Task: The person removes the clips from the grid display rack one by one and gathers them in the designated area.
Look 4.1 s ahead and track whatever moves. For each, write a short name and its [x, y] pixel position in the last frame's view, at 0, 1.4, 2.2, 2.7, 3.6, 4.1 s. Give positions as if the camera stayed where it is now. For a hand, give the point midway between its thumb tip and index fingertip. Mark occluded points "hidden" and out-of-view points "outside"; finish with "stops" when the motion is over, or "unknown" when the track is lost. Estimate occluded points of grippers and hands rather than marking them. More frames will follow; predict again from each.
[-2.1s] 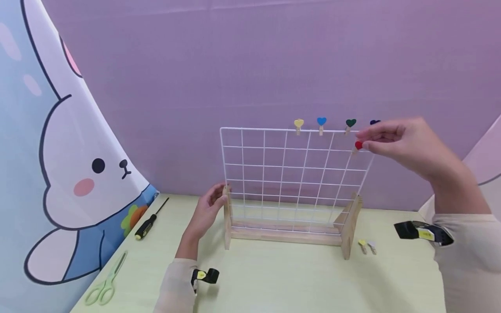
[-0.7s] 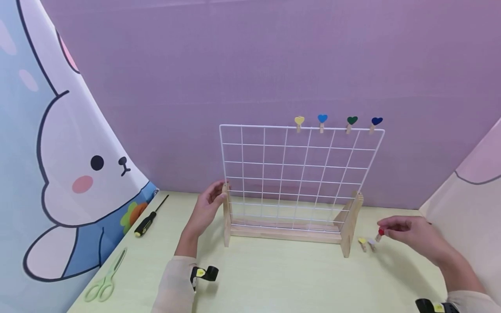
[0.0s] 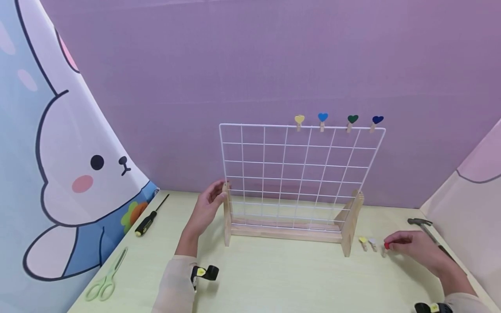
right hand: [386, 245] [378, 239] [379, 242] [381, 240] [410, 151] [403, 115]

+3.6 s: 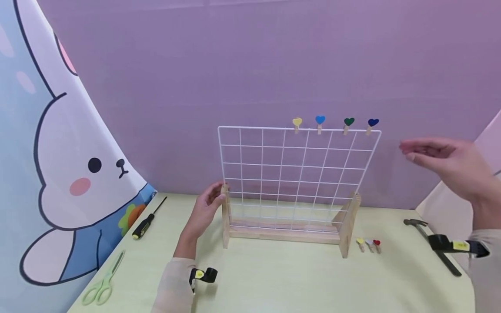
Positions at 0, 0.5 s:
right hand: [405, 153] [398, 117]

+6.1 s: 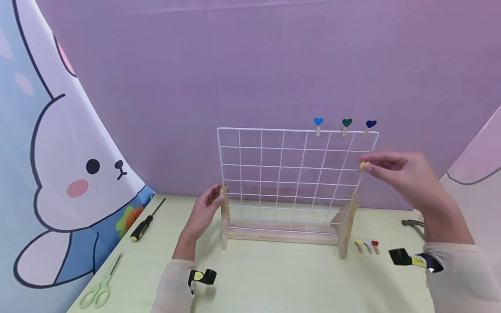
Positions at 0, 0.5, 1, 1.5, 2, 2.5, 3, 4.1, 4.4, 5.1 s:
pale yellow heart clip: [363, 167] [373, 209] [372, 244] [369, 259] [367, 263] stops
right hand: [362, 166] [372, 208] [370, 241] [368, 257] [365, 261] [365, 260] [363, 260] [377, 243] [401, 207] [401, 133]

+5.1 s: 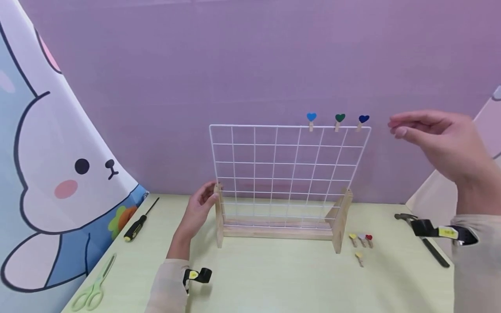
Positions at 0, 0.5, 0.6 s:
right hand: [393, 129] [370, 101] [364, 99]

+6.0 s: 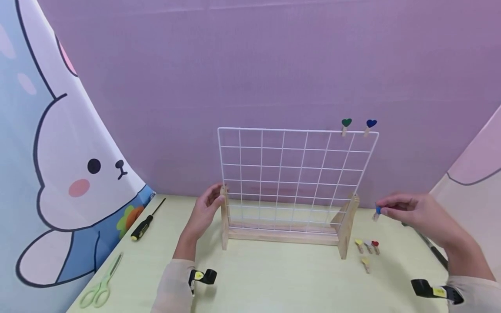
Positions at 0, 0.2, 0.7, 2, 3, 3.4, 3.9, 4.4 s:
light blue heart clip: [377, 212] [378, 221] [377, 242] [375, 262] stops
right hand: [379, 210] [379, 218] [378, 237] [374, 260] [372, 260] [387, 235] [406, 164] [391, 123]

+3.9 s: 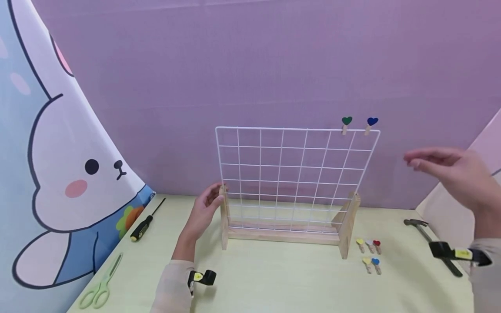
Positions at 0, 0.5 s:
right hand: [409, 163] [393, 121]

